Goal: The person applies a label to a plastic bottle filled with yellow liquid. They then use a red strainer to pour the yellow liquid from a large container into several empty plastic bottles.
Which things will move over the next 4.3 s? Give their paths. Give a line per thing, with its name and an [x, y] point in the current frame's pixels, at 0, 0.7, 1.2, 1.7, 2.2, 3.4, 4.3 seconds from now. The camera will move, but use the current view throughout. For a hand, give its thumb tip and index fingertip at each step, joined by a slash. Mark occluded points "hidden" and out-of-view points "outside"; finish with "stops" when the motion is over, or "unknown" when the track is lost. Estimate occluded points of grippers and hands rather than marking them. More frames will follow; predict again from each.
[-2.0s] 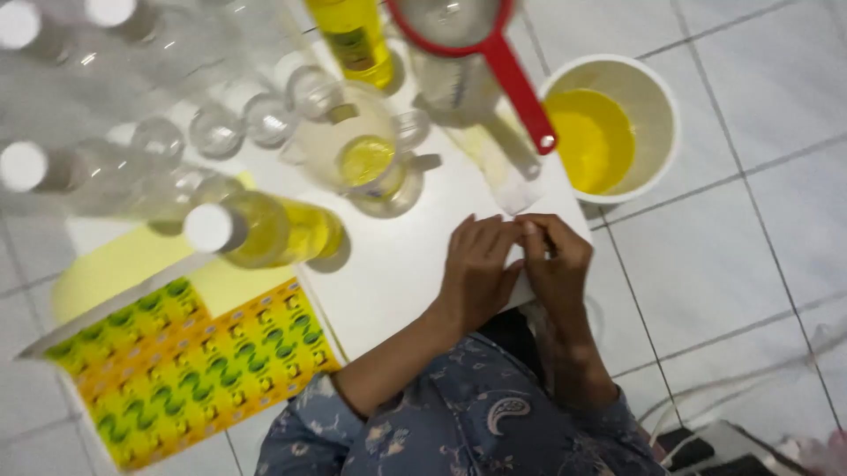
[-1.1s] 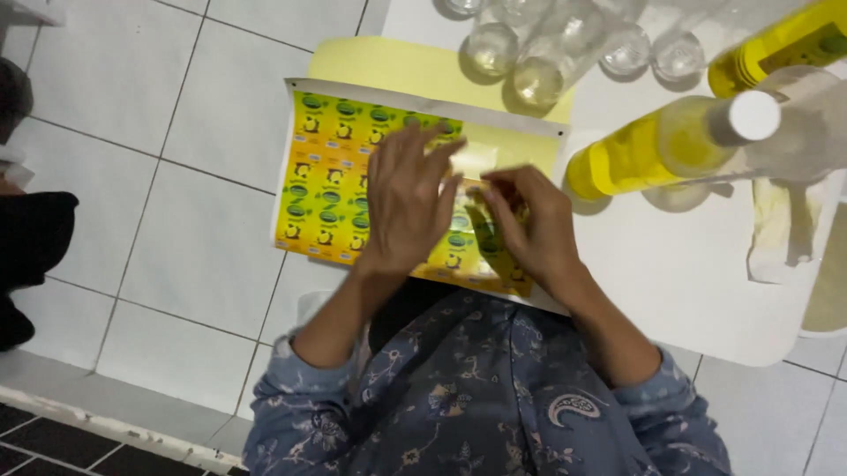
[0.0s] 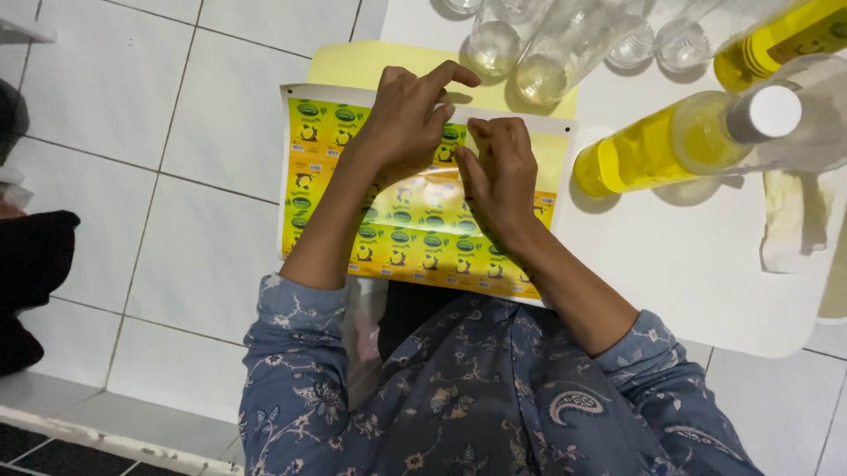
white-capped bottle of yellow liquid: [678, 143] [678, 143] [678, 143] [678, 143] [678, 143] [635, 161] [633, 167]
yellow and green sticker label: [450, 143] [455, 148] [451, 149] [450, 150] [468, 149] [680, 229] [690, 211]
sheet of yellow and green labels: [421, 196] [425, 197] [425, 195] [426, 194] [426, 196] [396, 213] [396, 213]
left hand: [441, 107]/[470, 88] [451, 111]/[478, 65] [450, 109]/[472, 68] [452, 87]/[471, 70] [469, 123]/[479, 82] [627, 195]/[602, 92] [580, 170]/[610, 124]
right hand: [459, 150]/[471, 123] [460, 147]/[470, 129] [459, 143]/[465, 141] [472, 139]/[477, 139] [488, 136]/[498, 128] [684, 200]/[684, 216] [687, 200]/[683, 199]

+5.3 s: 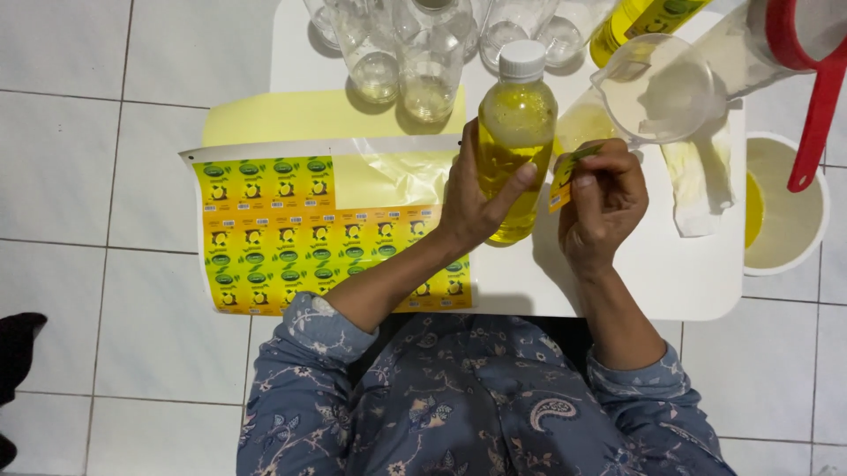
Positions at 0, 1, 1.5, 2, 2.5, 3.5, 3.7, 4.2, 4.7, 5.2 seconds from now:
yellow and green sticker label: [564, 180] [531, 180] [523, 188] [529, 176] [524, 176] [522, 172] stops
left hand: [532, 172]/[506, 112] [512, 149]/[502, 103] [501, 149]/[502, 106] [517, 169]/[500, 104] [523, 169]/[502, 106] [521, 169]/[501, 109] [520, 169]/[501, 108] [519, 166]/[498, 107] [519, 169]/[499, 110] [524, 173]/[500, 111]
right hand: [580, 172]/[583, 169] [552, 172]/[543, 172] [541, 175]/[532, 175] [551, 165]/[540, 161] [547, 170]/[534, 160] stops

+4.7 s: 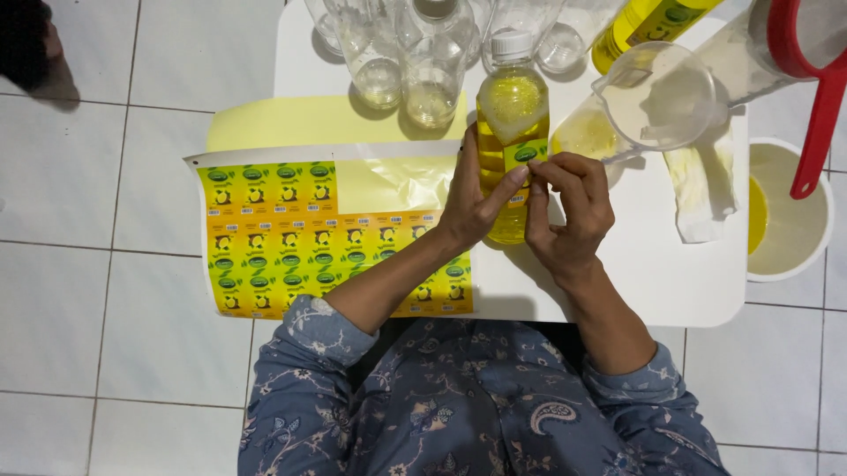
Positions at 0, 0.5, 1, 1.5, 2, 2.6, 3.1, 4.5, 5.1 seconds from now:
white-capped bottle of yellow liquid: [511, 141] [512, 142] [514, 146] [518, 153] [515, 153] [531, 159] [525, 156] [518, 159] [528, 166]
yellow and green sticker label: [523, 172] [523, 172] [523, 175] [520, 188] [517, 183] [531, 192] [529, 189] [520, 193] hidden
left hand: [522, 174]/[503, 115] [527, 178]/[504, 116] [533, 186]/[510, 119] [509, 164]/[517, 116] [498, 156]/[513, 117] [483, 168]/[524, 117] [495, 175]/[516, 119] [510, 176]/[516, 122] [547, 201]/[525, 118]
right hand: [544, 174]/[532, 162] [544, 173]/[531, 164] [549, 158]/[555, 133] [548, 145]/[539, 126] [515, 190]/[538, 128] [528, 169]/[546, 125] [498, 215]/[537, 135] [505, 223]/[535, 132] [534, 185]/[555, 101]

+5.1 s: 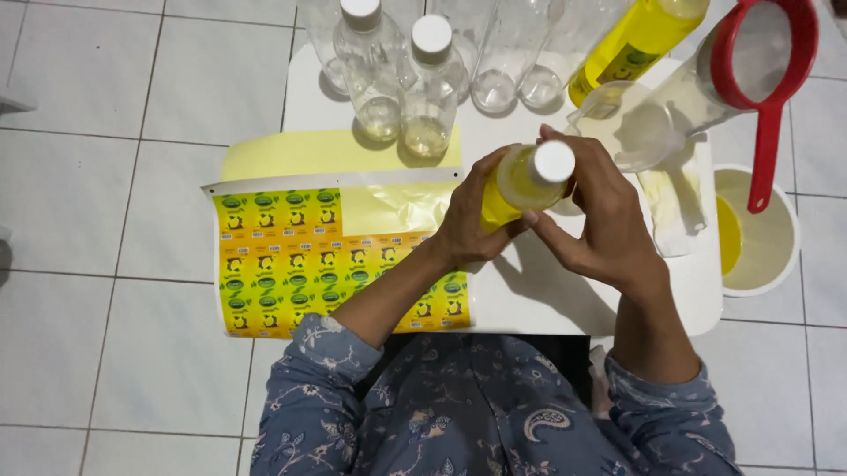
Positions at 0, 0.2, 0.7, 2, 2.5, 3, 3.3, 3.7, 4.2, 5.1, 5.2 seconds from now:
white-capped bottle of yellow liquid: [520, 186] [521, 174] [520, 169] [525, 169] [521, 161] [519, 157] [523, 139] [532, 117] [528, 120] [533, 114] [533, 114]
empty clear bottle with white cap: [564, 42] [564, 42] [573, 11] [721, 177] [558, 230] [539, 230] [534, 218] [542, 205] [562, 216] [539, 214] [537, 213]
small clear measuring cup: [615, 128] [615, 128] [615, 128] [615, 128] [615, 128] [615, 128] [615, 128] [615, 128] [615, 128] [627, 160] [626, 165]
left hand: [537, 220]/[516, 145] [534, 204]/[508, 129] [528, 210]/[500, 138] [536, 232]/[509, 176] [564, 264]/[532, 193] [544, 256]/[516, 198] [539, 248]/[512, 188] [546, 239]/[524, 176] [559, 255]/[548, 186] [547, 245]/[540, 177] [546, 243]/[537, 175]
right hand: [525, 204]/[542, 130] [534, 187]/[547, 121] [592, 19]/outside [803, 207]/[801, 203] [561, 221]/[587, 188] [542, 177]/[536, 110] [549, 137]/[544, 96] [563, 106]/[563, 60] [551, 109]/[549, 61] [624, 113]/[612, 99] [628, 114]/[616, 95]

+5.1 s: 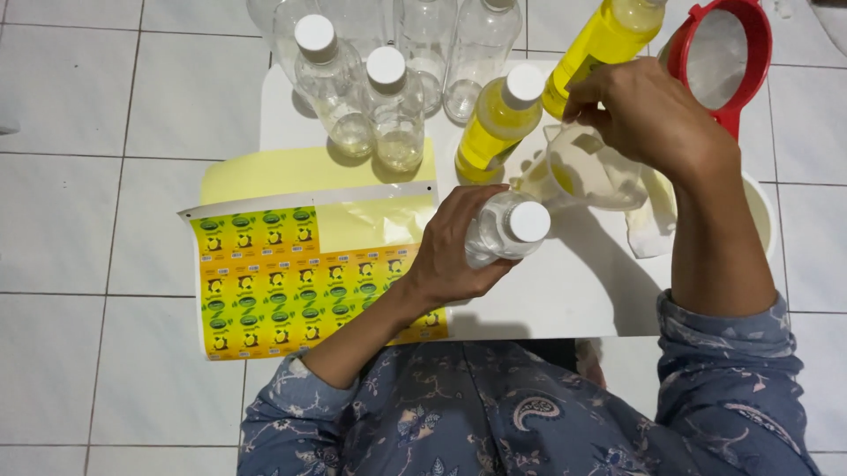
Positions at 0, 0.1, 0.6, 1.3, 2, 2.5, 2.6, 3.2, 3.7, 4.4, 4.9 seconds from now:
white-capped bottle of yellow liquid: [499, 124] [499, 124] [504, 134] [540, 85] [539, 66] stops
yellow and green sticker label: hidden hidden [508, 166] [544, 110] [541, 93] stops
empty clear bottle with white cap: [500, 230] [498, 229] [503, 228] [495, 191] [491, 169] [491, 169] [491, 169] [491, 169] [491, 169] [480, 123] [477, 119]
left hand: [516, 255]/[504, 190] [515, 254]/[501, 188] [520, 252]/[502, 187] [516, 225]/[481, 156] [502, 254]/[455, 193] [480, 272]/[460, 231] [492, 277]/[480, 240] [499, 288]/[492, 251] [442, 240]/[448, 221] [424, 229]/[412, 190] [425, 232]/[411, 190]
right hand: [586, 121]/[574, 107] [589, 122]/[577, 104] [519, 128]/[525, 83] [556, 56]/[573, 33] [581, 74]/[597, 3] [658, 200]/[671, 171] [650, 205]/[661, 177] [707, 217]/[711, 199] [477, 244]/[478, 232] [460, 213]/[462, 189] [458, 210]/[457, 185]

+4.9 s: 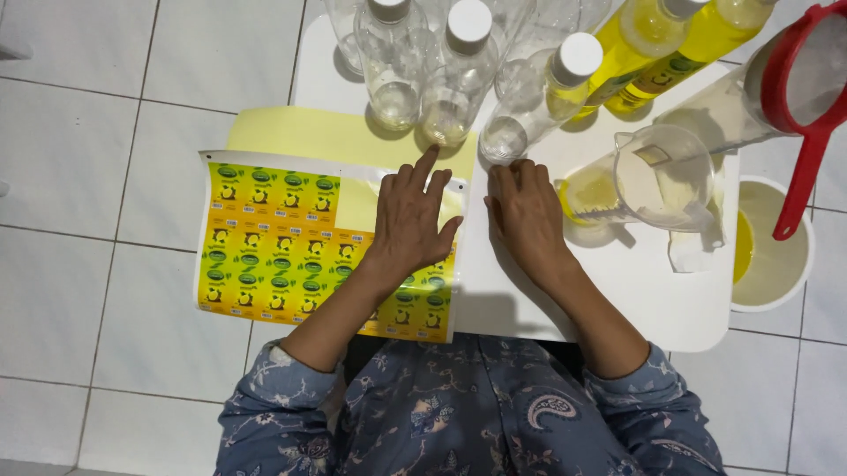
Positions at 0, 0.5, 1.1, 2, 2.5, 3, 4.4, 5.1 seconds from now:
small clear measuring cup: [646, 181] [646, 181] [646, 181] [649, 184] [629, 162] stops
red strainer: [809, 79] [809, 79] [803, 82] [665, 163] stops
tall clear measuring jug: [728, 112] [728, 112] [728, 112] [728, 112] [706, 103] hidden [818, 208] [723, 233]
yellow-stained white cloth: [695, 227] [695, 227] [695, 227] [695, 227] [695, 227] [695, 227] [667, 137] [641, 155]
left hand: [456, 219]/[447, 172] [500, 263]/[505, 203] [596, 266]/[610, 222] [596, 246]/[600, 231] [667, 392]/[705, 352] [660, 326]/[689, 282] [649, 193]/[650, 149] [693, 263]/[719, 232]
right hand: [492, 199]/[496, 173] [638, 202]/[643, 178] [757, 180]/[824, 119] [642, 265]/[702, 206] [809, 85]/[787, 112] unknown

